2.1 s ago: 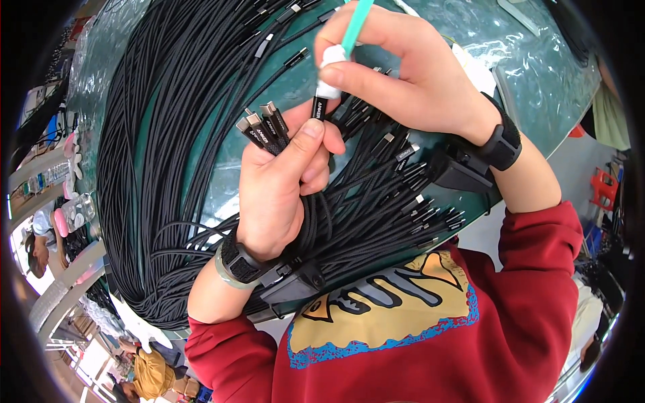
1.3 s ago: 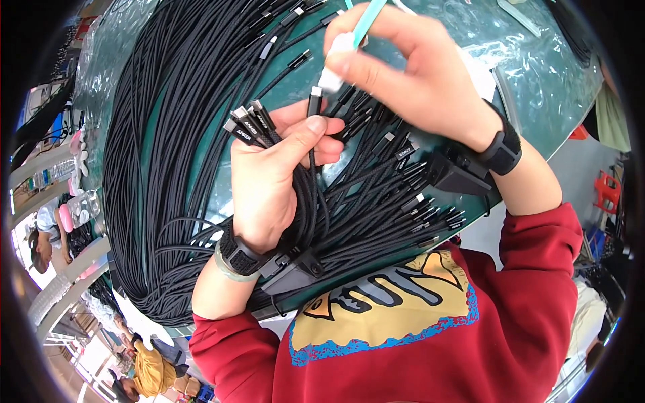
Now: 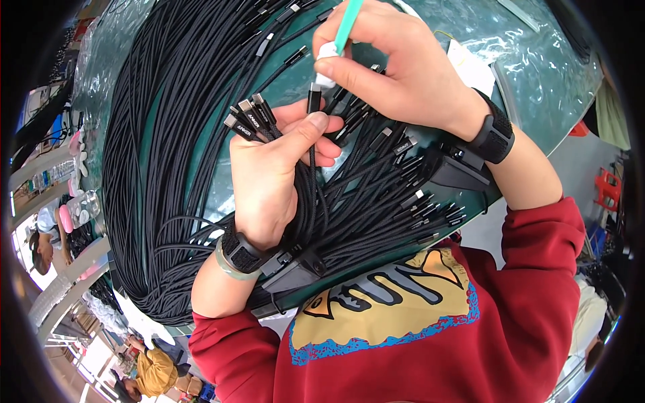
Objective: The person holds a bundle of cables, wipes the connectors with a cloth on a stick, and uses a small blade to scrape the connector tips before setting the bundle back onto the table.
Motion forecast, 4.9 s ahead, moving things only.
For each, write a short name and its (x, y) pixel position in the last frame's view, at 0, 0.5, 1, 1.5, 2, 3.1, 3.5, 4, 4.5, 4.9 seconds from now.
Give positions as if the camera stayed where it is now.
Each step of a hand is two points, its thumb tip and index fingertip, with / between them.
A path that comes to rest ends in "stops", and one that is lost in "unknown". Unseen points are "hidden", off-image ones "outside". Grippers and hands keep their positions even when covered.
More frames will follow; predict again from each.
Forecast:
green stick with white cloth tip: (340, 42) (339, 44) (338, 39) (339, 41) (358, 35) (345, 50) (350, 33) (336, 42) (355, 25) (339, 55)
left hand: (320, 117)/(322, 106) (321, 118)/(324, 107) (319, 114)/(324, 107) (312, 109)/(329, 106) (287, 106)/(317, 121) (310, 114)/(327, 110) (310, 115)/(326, 107) (309, 114)/(326, 107) (313, 120)/(330, 111) (323, 123)/(324, 108)
right hand: (333, 61)/(331, 48) (331, 64)/(329, 52) (335, 62)/(332, 45) (330, 58)/(328, 44) (327, 71)/(327, 61) (326, 91)/(322, 75) (333, 73)/(328, 57) (326, 70)/(325, 57) (338, 48)/(335, 33) (323, 99)/(318, 85)

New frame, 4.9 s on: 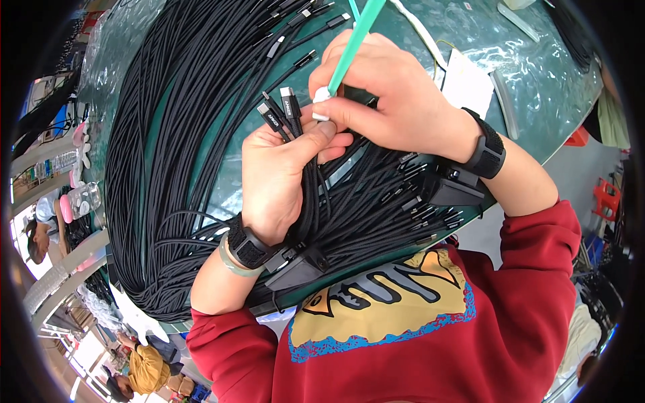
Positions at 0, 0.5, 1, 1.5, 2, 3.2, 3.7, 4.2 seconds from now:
green stick with white cloth tip: (346, 60) (347, 46) (354, 47) (359, 49) (365, 50) (350, 45) (346, 49) (343, 49)
left hand: (328, 124)/(329, 110) (327, 124)/(327, 110) (326, 124)/(325, 112) (319, 116)/(328, 111) (292, 108)/(324, 120) (319, 119)/(335, 107) stops
right hand: (329, 102)/(325, 87) (330, 77)/(330, 63) (335, 78)/(332, 66) (334, 82)/(330, 73) (335, 88)/(332, 80) (331, 86)/(329, 73) (333, 81)/(331, 68) (335, 79)/(332, 66)

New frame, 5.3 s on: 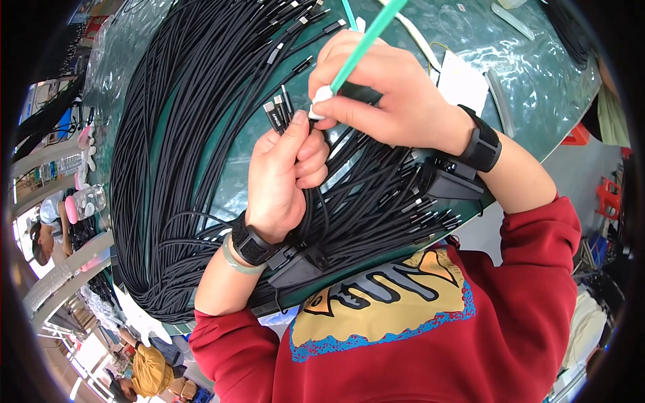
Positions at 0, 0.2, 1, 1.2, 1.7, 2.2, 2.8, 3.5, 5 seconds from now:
green stick with white cloth tip: (354, 58) (355, 59) (357, 39) (352, 50) (350, 56) (358, 29) (359, 32) (347, 46) (345, 53)
left hand: (296, 112)/(327, 123) (297, 113)/(329, 125) (299, 111)/(323, 116) (300, 111)/(325, 117) (297, 110)/(323, 125) (307, 103)/(339, 107) (308, 110)/(323, 102) (313, 115)/(327, 106) (309, 115)/(330, 103)
right hand: (330, 93)/(326, 82) (332, 80)/(330, 71) (336, 67)/(334, 53) (332, 79)/(328, 66) (327, 84)/(322, 69) (340, 57)/(340, 41) (337, 60)/(337, 47) (330, 73)/(329, 60) (330, 84)/(329, 74)

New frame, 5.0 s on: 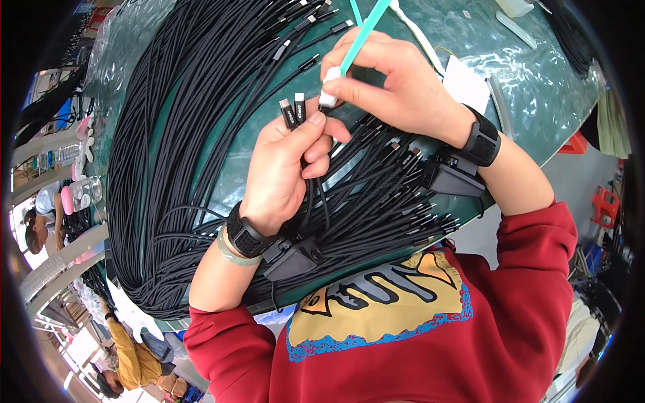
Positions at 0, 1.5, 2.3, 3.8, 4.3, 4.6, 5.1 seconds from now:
green stick with white cloth tip: (353, 52) (352, 53) (372, 28) (341, 57) (346, 54) (361, 41) (358, 54)
left hand: (314, 112)/(335, 101) (315, 115)/(336, 104) (317, 113)/(325, 93) (326, 122)/(335, 102) (327, 122)/(338, 105) (311, 108)/(324, 105) (306, 107)/(333, 112)
right hand: (337, 82)/(336, 72) (337, 77)/(336, 70) (357, 37)/(359, 27) (332, 86)/(331, 75) (332, 84)/(331, 73) (341, 67)/(340, 56) (333, 98)/(328, 86)

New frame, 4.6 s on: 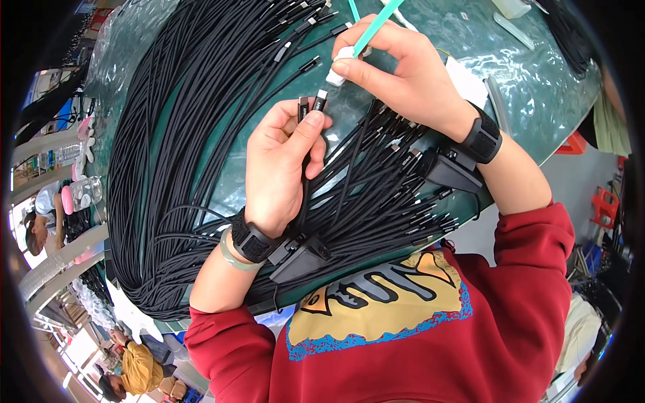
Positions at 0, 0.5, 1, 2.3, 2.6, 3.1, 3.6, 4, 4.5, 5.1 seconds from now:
green stick with white cloth tip: (362, 42) (359, 55) (359, 54) (362, 49) (367, 37) (348, 64) (348, 58) (340, 60) (351, 64) (363, 44)
bundle of black USB cables: (306, 186) (308, 190) (310, 190) (313, 190) (314, 184) (317, 177) (316, 180) (316, 180) (316, 180) (328, 177)
left hand: (312, 109)/(325, 106) (307, 107)/(334, 113) (312, 110)/(339, 118) (317, 110)/(343, 120) (323, 107)/(340, 104) (323, 125)/(335, 105) (326, 124)/(340, 105) (327, 124)/(341, 106) (325, 124)/(338, 105) (335, 130)/(337, 117)
right hand: (342, 68)/(341, 57) (334, 98)/(329, 86) (337, 90)/(334, 79) (335, 83)/(336, 68) (357, 54)/(357, 38) (335, 98)/(333, 87) (333, 95)/(330, 83) (330, 88)/(329, 72) (344, 86)/(341, 78) (352, 61)/(348, 43)

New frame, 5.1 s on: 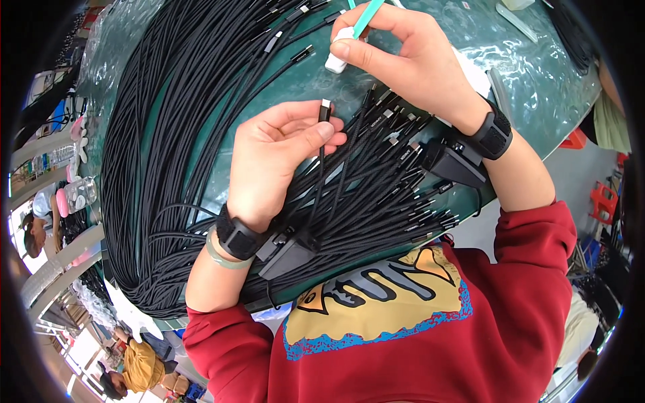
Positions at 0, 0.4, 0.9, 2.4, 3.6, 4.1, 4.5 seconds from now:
green stick with white cloth tip: (357, 31) (340, 60) (356, 38) (344, 52) (351, 46) stops
left hand: (329, 123)/(330, 110) (329, 127)/(328, 116) (321, 125)/(337, 111) (325, 125)/(327, 111) (321, 117)/(327, 102) (322, 121)/(321, 102) (320, 121)/(319, 102)
right hand: (345, 49)/(341, 31) (328, 97)/(327, 82) (348, 65)/(344, 46) (336, 79)/(333, 64) (332, 70)/(333, 56) (334, 71)/(330, 58) (338, 77)/(334, 65)

